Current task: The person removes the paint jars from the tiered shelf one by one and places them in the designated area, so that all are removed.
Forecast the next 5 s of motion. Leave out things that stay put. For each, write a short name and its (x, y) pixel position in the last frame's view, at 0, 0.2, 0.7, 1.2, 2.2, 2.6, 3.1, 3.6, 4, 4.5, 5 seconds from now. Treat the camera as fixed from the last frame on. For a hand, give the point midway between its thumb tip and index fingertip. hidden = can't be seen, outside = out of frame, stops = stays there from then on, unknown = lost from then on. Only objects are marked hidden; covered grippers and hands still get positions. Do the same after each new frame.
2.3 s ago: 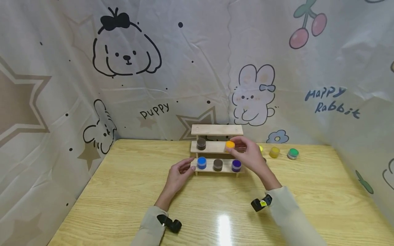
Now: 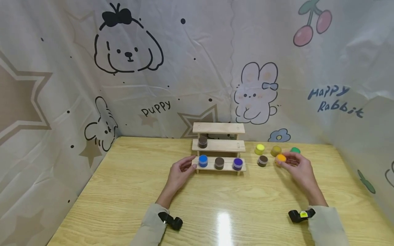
right hand: (277, 156) (277, 157) (277, 159) (279, 153) (254, 152) (240, 151) (221, 143) (207, 141) (202, 140) (202, 140) (207, 138)

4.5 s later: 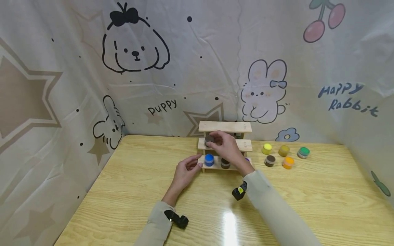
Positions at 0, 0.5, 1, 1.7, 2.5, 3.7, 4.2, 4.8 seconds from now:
brown paint jar: (209, 141) (215, 140) (226, 144) (248, 145) (279, 150) (309, 157) (307, 163) (308, 165)
right hand: (208, 139) (213, 137) (223, 142) (245, 143) (275, 148) (304, 155) (303, 159) (305, 161)

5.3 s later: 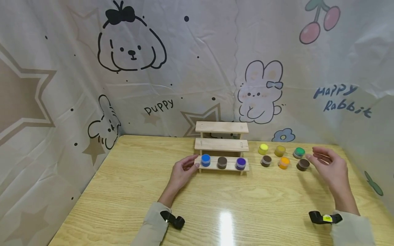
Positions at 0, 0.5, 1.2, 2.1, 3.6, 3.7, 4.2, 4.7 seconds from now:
purple paint jar: (241, 163) (241, 163) (241, 163) (241, 163) (254, 163) (256, 163) (267, 169) (270, 173)
right hand: (306, 151) (293, 145) (262, 150) (240, 160) (251, 161) (253, 161) (264, 166) (266, 170)

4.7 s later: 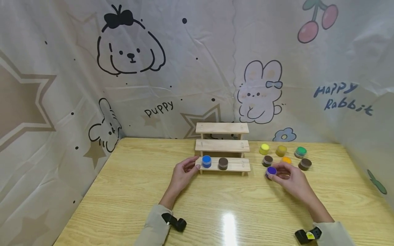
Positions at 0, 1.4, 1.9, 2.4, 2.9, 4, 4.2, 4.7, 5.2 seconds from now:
brown paint jar: (223, 163) (223, 163) (223, 163) (223, 163) (223, 163) (228, 164) (232, 164) (249, 163) (270, 162)
right hand: (267, 170) (269, 161) (250, 151) (234, 152) (223, 160) (225, 162) (230, 162) (246, 161) (268, 158)

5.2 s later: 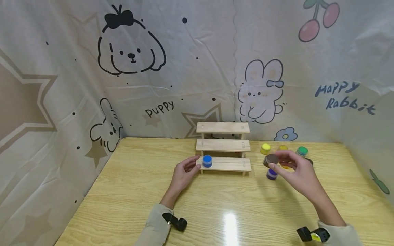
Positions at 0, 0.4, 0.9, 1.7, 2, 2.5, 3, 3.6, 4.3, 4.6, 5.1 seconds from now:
brown paint jar: (271, 161) (287, 161) (293, 167) (291, 176) stops
right hand: (269, 158) (284, 159) (289, 165) (288, 174) (288, 175) (288, 166) (270, 164) (239, 153) (211, 156) (207, 158) (206, 157)

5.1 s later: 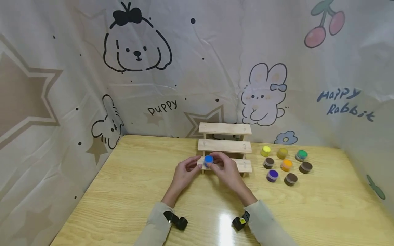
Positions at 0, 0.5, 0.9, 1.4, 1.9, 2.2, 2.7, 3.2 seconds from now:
blue paint jar: (209, 161) (209, 162) (213, 164) (230, 168) (254, 169) (271, 169) (296, 168) (309, 172)
right hand: (208, 158) (208, 160) (212, 162) (229, 167) (253, 167) (269, 168) (295, 165) (306, 170)

